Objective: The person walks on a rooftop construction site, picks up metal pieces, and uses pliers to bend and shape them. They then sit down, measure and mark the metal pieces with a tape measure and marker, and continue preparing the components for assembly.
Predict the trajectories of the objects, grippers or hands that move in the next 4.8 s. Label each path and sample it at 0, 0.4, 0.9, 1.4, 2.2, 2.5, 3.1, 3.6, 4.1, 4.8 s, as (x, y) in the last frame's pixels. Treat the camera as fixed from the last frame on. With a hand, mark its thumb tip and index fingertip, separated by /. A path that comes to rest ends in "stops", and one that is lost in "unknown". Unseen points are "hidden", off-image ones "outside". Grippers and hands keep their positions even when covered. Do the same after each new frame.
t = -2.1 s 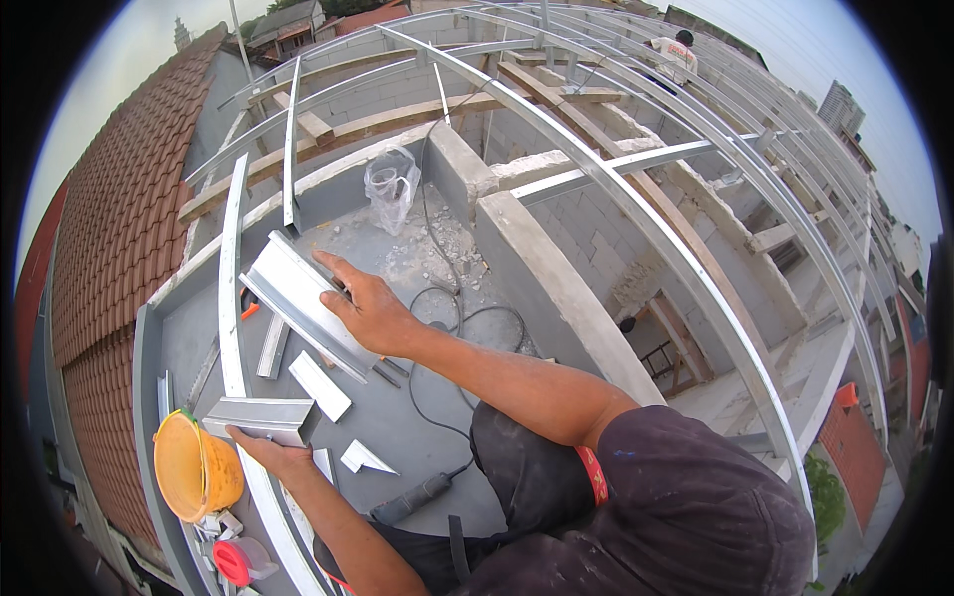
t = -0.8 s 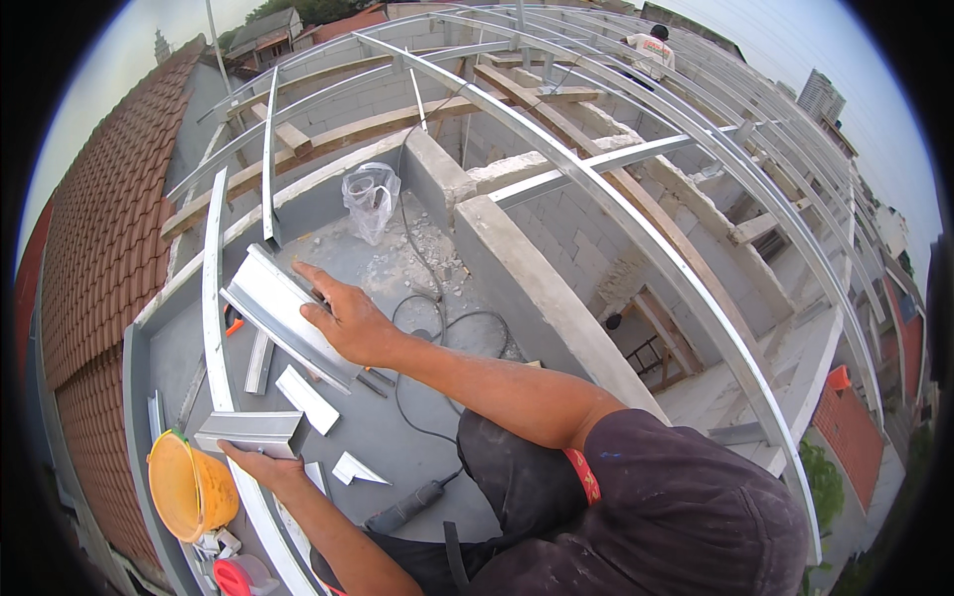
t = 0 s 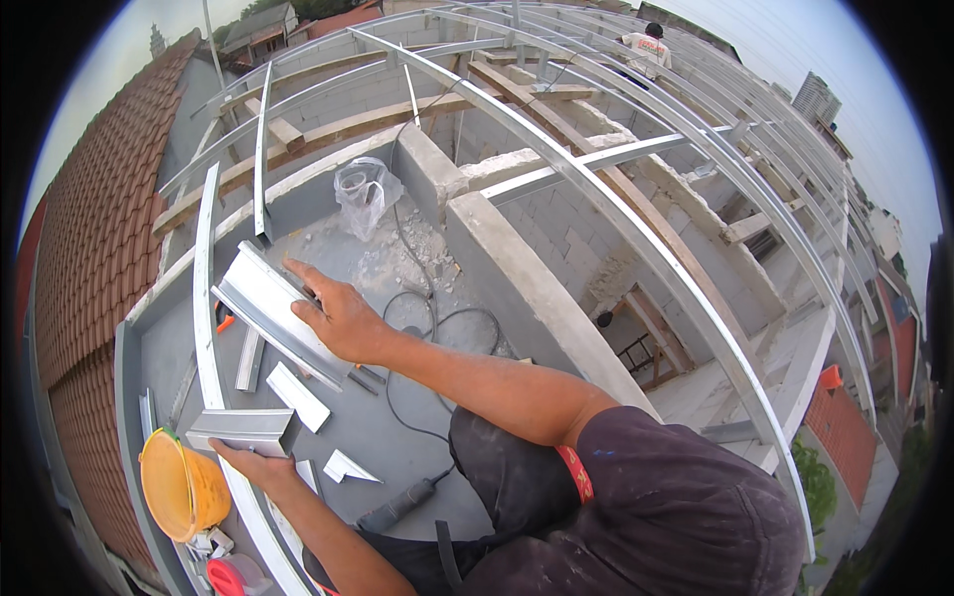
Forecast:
short open metal channel: (277, 313) (276, 314) (277, 312) (411, 372) (374, 416) stops
boxed metal channel section: (240, 431) (239, 430) (237, 436) (253, 454) (332, 439) (321, 449) (235, 480) (276, 454) (267, 472) (219, 419)
pincer pliers with orange and black handles: (365, 378) (365, 378) (365, 378) (365, 378) (365, 378) (365, 378) (365, 378) (344, 365) (340, 343) (321, 475)
small metal screw: hidden hidden hidden hidden hidden hidden (266, 489) (290, 490) (314, 490) (276, 466)
left hand: (209, 437)/(222, 418) (211, 438)/(222, 419) (206, 442)/(214, 420) (222, 439)/(246, 434) (339, 423)/(314, 453) (325, 429)/(307, 460) (213, 459)/(220, 464) (309, 463)/(253, 468) (273, 452)/(254, 473) (247, 422)/(205, 414)
right hand: (296, 307)/(294, 261) (296, 309)/(292, 262) (299, 298)/(295, 253) (412, 357)/(412, 342) (428, 386)/(430, 357) (400, 418)/(391, 392) (468, 365)/(472, 357) (346, 370)/(356, 347) (343, 332)/(346, 336) (353, 472)/(345, 456)

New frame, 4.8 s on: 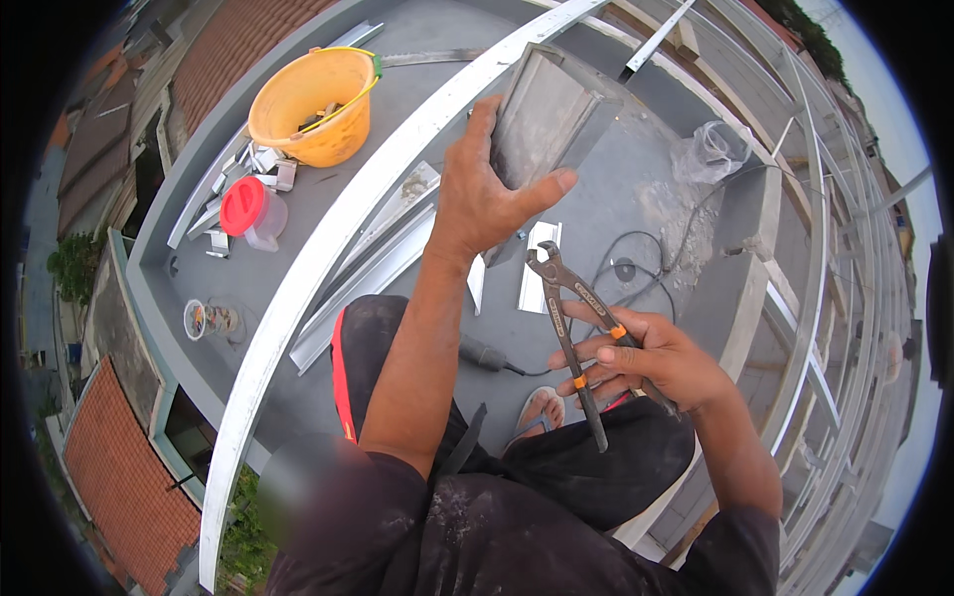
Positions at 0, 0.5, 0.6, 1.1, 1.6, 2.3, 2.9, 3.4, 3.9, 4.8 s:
boxed metal channel section: (538, 131) (574, 145) (572, 144) (582, 148) (558, 142) (579, 151) (574, 152) (563, 161) (565, 246) (614, 261)
pincer pliers with orange and black handles: (580, 316) (576, 321) (573, 320) (579, 325) (582, 314) (586, 296) (573, 315) (592, 290) (635, 316) (673, 306)
left hand: (574, 179)/(516, 105) (587, 217)/(542, 112) (584, 218)/(540, 111) (599, 221)/(547, 116) (585, 193)/(524, 117) (595, 198)/(534, 130) (589, 209)/(540, 120) (587, 197)/(520, 147) (541, 156)/(563, 213) (590, 275)/(622, 188)
right hand: (598, 350)/(569, 308) (586, 348)/(557, 310) (584, 348)/(556, 310) (576, 355)/(555, 311) (588, 350)/(564, 319) (592, 342)/(587, 289) (586, 350)/(563, 319) (619, 329)/(595, 274) (655, 358)/(640, 294) (672, 333)/(662, 319)

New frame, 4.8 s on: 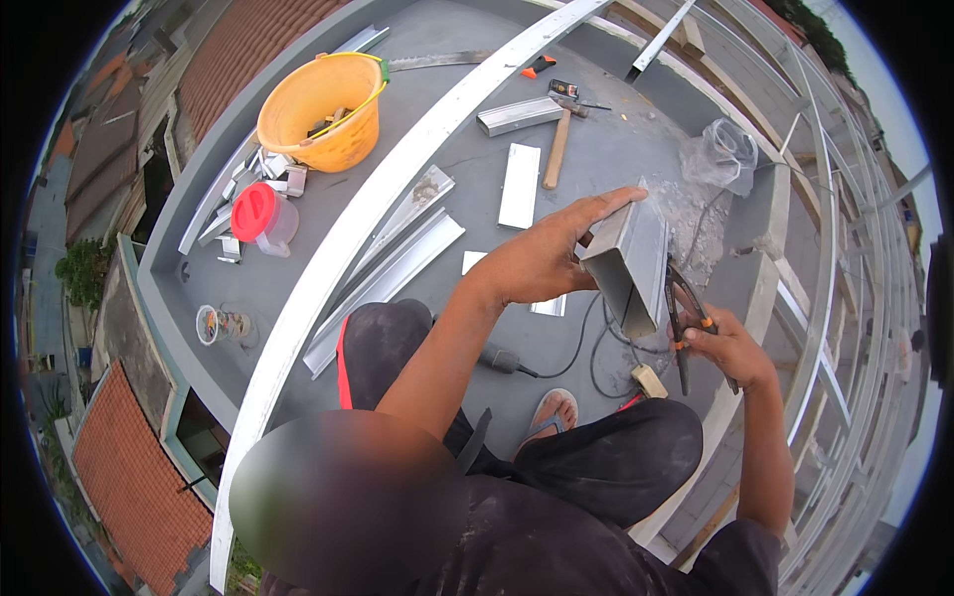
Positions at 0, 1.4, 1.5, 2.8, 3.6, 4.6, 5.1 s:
boxed metal channel section: (629, 265) (602, 263) (604, 263) (603, 270) (658, 236) (616, 213) (610, 210)
pincer pliers with orange and black handles: (687, 310) (689, 313) (690, 313) (684, 317) (677, 328) (654, 323) (645, 320)
left hand: (605, 279)/(636, 193) (587, 229)/(587, 183) (592, 238)/(592, 181) (613, 246)/(587, 217) (606, 264)/(606, 214) (609, 219)/(590, 197) (599, 217)/(584, 200)
right hand: (686, 337)/(675, 322) (688, 347)/(686, 293) (688, 347)/(686, 293) (686, 359)/(684, 297) (683, 364)/(676, 305) (663, 367)/(641, 314) (661, 353)/(639, 313)

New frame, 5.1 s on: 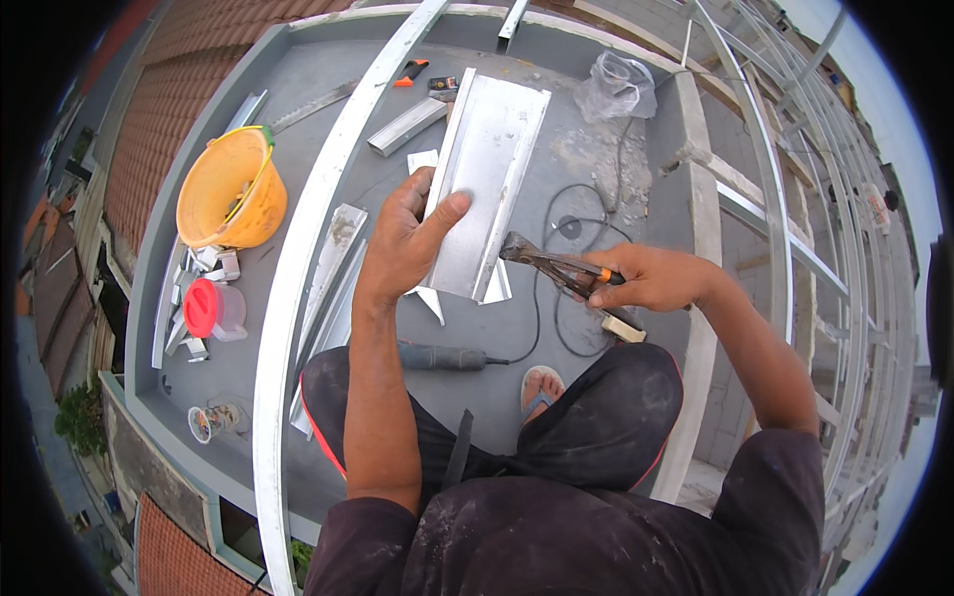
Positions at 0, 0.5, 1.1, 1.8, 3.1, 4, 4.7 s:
boxed metal channel section: (484, 183) (457, 185) (486, 182) (313, 153) (354, 161) (357, 163) (352, 168)
pincer pliers with orange and black handles: (568, 273) (580, 267) (561, 276) (535, 204) hidden (504, 198) (504, 198)
small metal screw: hidden hidden hidden (376, 168) (420, 212) hidden hidden
left hand: (470, 195)/(462, 184) (452, 183)/(448, 182) (472, 194)/(461, 174) (288, 170)/(298, 163) (345, 185)/(346, 162) (329, 191)/(345, 170) (325, 172)/(344, 170)
right hand: (596, 297)/(561, 267) (604, 303)/(570, 260) (590, 310)/(564, 298) (516, 209)/(520, 201) (421, 204)/(434, 228) (436, 219)/(447, 233) (439, 216)/(453, 205)

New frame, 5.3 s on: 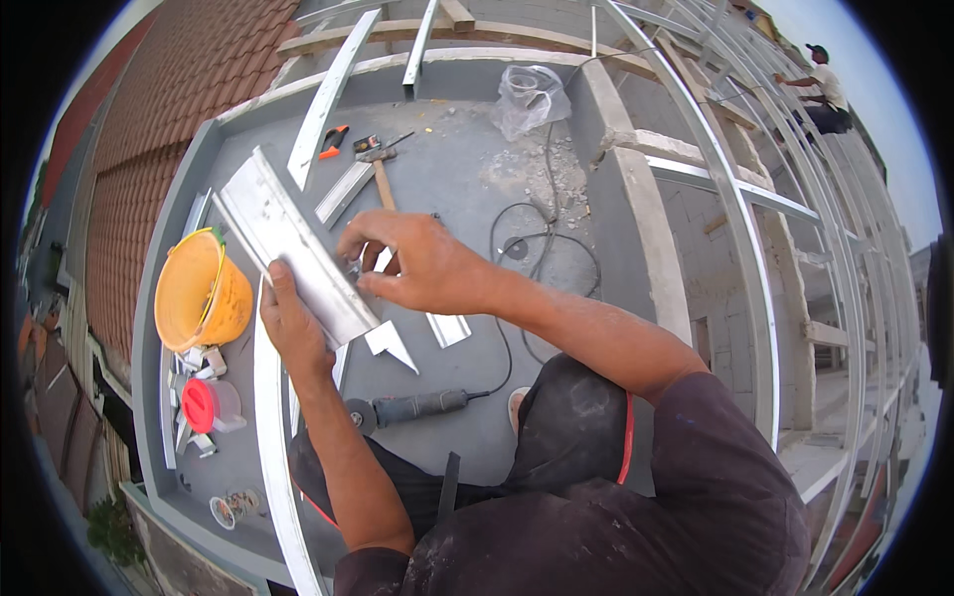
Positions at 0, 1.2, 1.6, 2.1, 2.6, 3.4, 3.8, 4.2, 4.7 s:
boxed metal channel section: (295, 249) (312, 269) (307, 270) (280, 270) (264, 273) (161, 421) (167, 349) (462, 286) (479, 364)
small metal screw: (353, 274) (359, 284) (364, 272) (370, 259) (376, 246) hidden hidden hidden hidden
left hand: (275, 262)/(299, 251) (284, 257)/(310, 258) (285, 264)/(305, 263) (269, 310)/(261, 274) (236, 286)/(259, 274) (151, 441)/(160, 420) (160, 362)/(174, 343) (449, 312)/(431, 298) (479, 374)/(464, 356)
right hand: (367, 274)/(361, 262) (358, 295)/(374, 280) (352, 299)/(374, 301) (342, 320)/(366, 350) (379, 267)/(389, 258) (274, 303)/(280, 301) (202, 319)/(207, 304) (465, 311)/(458, 290) (496, 363)/(484, 348)

